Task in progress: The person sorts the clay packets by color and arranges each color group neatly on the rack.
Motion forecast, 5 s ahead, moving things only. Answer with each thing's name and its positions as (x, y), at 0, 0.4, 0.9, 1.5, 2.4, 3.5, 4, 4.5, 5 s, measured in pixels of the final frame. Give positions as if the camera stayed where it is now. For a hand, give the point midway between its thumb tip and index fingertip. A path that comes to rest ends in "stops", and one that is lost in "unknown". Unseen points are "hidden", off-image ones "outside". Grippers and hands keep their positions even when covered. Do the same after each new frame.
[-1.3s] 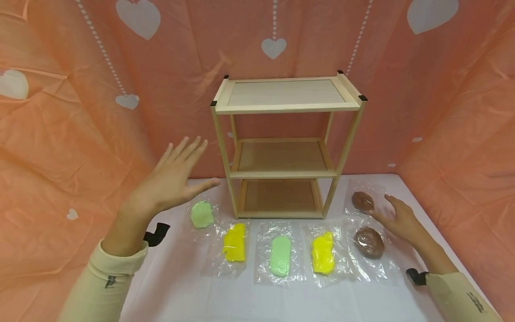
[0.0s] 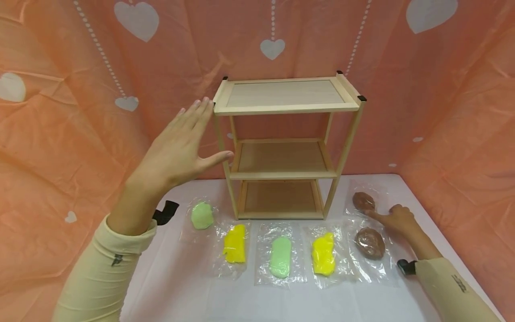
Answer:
small brown clay packet: (364, 202) (363, 202) (358, 201) (357, 199) (355, 198) hidden (366, 189) (381, 173) (390, 163)
right hand: (379, 213) (374, 217) (370, 212) (369, 206) (363, 208) unknown

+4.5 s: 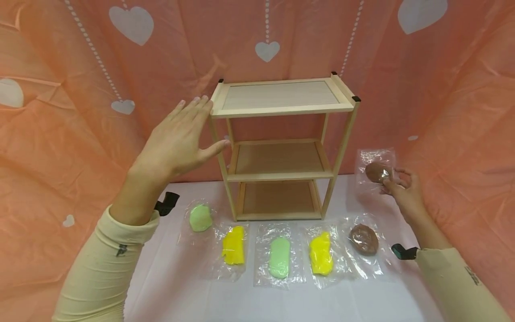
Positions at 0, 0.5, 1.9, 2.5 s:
small brown clay packet: (377, 173) (385, 162) (405, 124) hidden
right hand: (387, 175) (395, 163) (416, 132) unknown

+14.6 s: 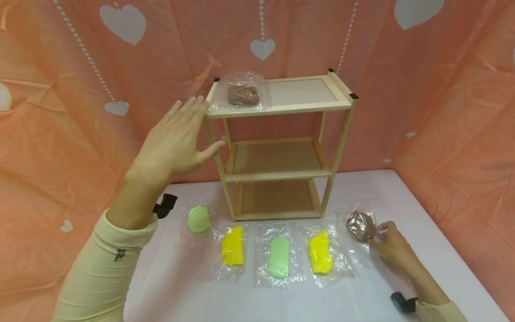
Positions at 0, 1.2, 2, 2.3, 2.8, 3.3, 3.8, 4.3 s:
right hand: (373, 236) (376, 237) (376, 219) (370, 219) (362, 220) stops

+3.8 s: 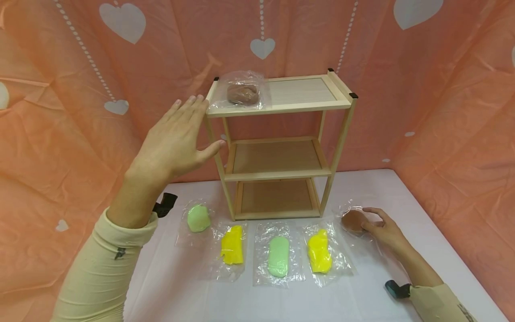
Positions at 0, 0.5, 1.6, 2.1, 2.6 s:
round brown clay packet: (354, 222) (352, 221) (372, 183) (390, 157) (401, 125)
right hand: (360, 217) (360, 217) (381, 184) (403, 158) (417, 132)

